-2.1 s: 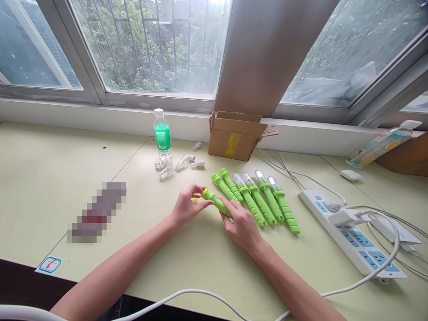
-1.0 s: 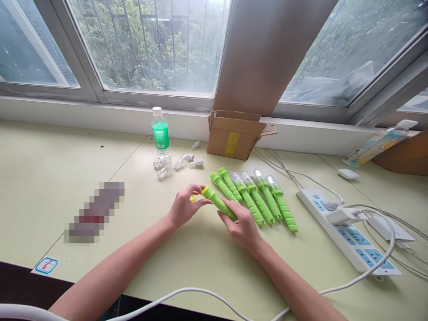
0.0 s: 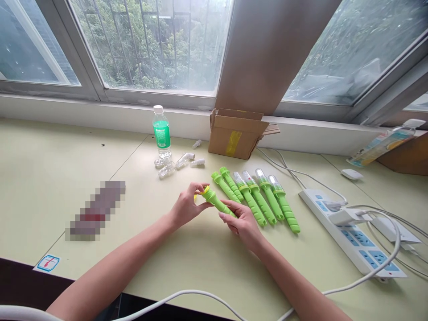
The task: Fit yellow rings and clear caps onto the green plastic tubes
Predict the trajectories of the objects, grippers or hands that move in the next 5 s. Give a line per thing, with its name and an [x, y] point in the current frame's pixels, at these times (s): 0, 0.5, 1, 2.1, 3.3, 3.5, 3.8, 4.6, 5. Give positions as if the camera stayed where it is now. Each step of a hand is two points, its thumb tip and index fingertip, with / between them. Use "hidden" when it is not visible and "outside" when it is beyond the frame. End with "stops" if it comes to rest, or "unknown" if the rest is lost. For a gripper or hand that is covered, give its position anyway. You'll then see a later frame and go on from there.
right hand: [219, 214]/[215, 202] [222, 211]/[221, 206] [223, 207]/[225, 221] [223, 208]/[220, 207] [221, 209]/[217, 211] [223, 208]/[217, 213] [220, 212]/[220, 208] [223, 206]/[218, 216] [219, 213]/[218, 209]

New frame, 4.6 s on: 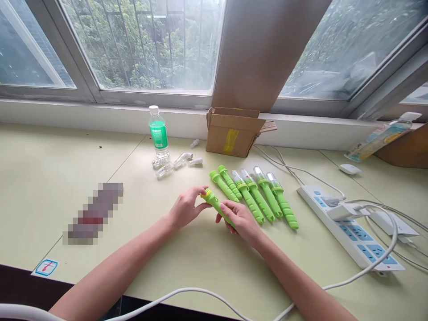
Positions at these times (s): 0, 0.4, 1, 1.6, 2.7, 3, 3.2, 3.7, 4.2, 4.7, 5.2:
right hand: [221, 205]/[217, 214] [217, 212]/[216, 208] [221, 207]/[218, 221] [216, 213]/[217, 208] [217, 213]/[215, 209] [218, 210]/[218, 209] [219, 208]/[216, 208] [222, 205]/[213, 211] [219, 212]/[217, 207] stops

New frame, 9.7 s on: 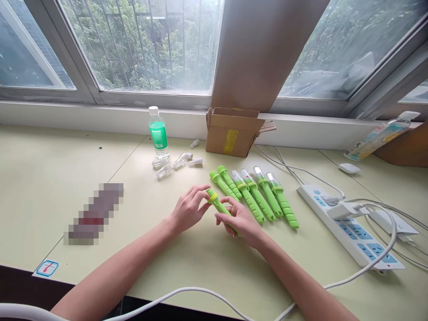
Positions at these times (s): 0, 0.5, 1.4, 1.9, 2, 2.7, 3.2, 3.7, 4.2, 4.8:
left hand: [210, 203]/[209, 201] [206, 200]/[207, 201] [207, 201]/[210, 198] [208, 201]/[210, 198] [208, 201]/[210, 198] [210, 202]/[211, 200] [211, 203]/[212, 201] [210, 203]/[203, 205] [198, 191]/[198, 187] [196, 185]/[196, 178]
right hand: [217, 212]/[218, 206] [222, 204]/[217, 212] [222, 203]/[219, 218] [218, 208]/[219, 204] [220, 207]/[218, 205] [219, 207]/[219, 206] [223, 203]/[215, 212] [223, 202]/[218, 215] stops

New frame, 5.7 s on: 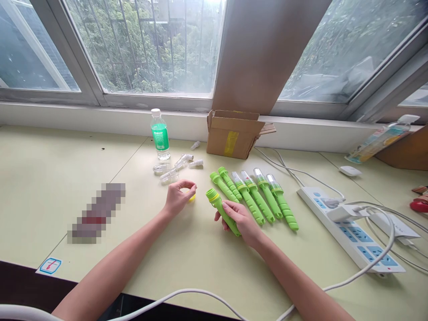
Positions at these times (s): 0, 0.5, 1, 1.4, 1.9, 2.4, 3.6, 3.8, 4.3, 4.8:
green plastic tube: [223, 212] [224, 212] [222, 212] [223, 213] [223, 213] [224, 214] [223, 205] stops
translucent white nozzle cap: [196, 164] [196, 164] [196, 164] [196, 164] [196, 164] [198, 164] [194, 183] [195, 180] [199, 179] [202, 188]
left hand: [198, 188]/[197, 188] [196, 184]/[196, 184] [196, 184]/[193, 186] [199, 187]/[195, 171] [198, 173]/[200, 164] [198, 172]/[201, 163] [198, 184]/[197, 178] [197, 184]/[197, 178] [194, 183]/[197, 179] [200, 183]/[198, 185]
right hand: [222, 203]/[219, 215] [222, 204]/[219, 215] [222, 204]/[219, 216] [222, 204]/[217, 215] [222, 204]/[219, 215] [222, 204]/[219, 214] [223, 206]/[219, 211] [222, 206]/[218, 210] [223, 205]/[218, 205] [222, 208]/[217, 202]

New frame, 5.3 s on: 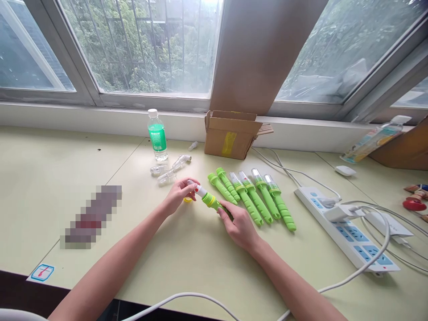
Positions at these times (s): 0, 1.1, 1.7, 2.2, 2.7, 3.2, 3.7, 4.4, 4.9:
left hand: [198, 186]/[200, 187] [204, 192]/[204, 186] [201, 193]/[205, 183] [200, 190]/[204, 189] [201, 191]/[205, 188] [202, 192]/[205, 188] [204, 190]/[205, 185] [182, 183]/[178, 174] [172, 181]/[169, 172]

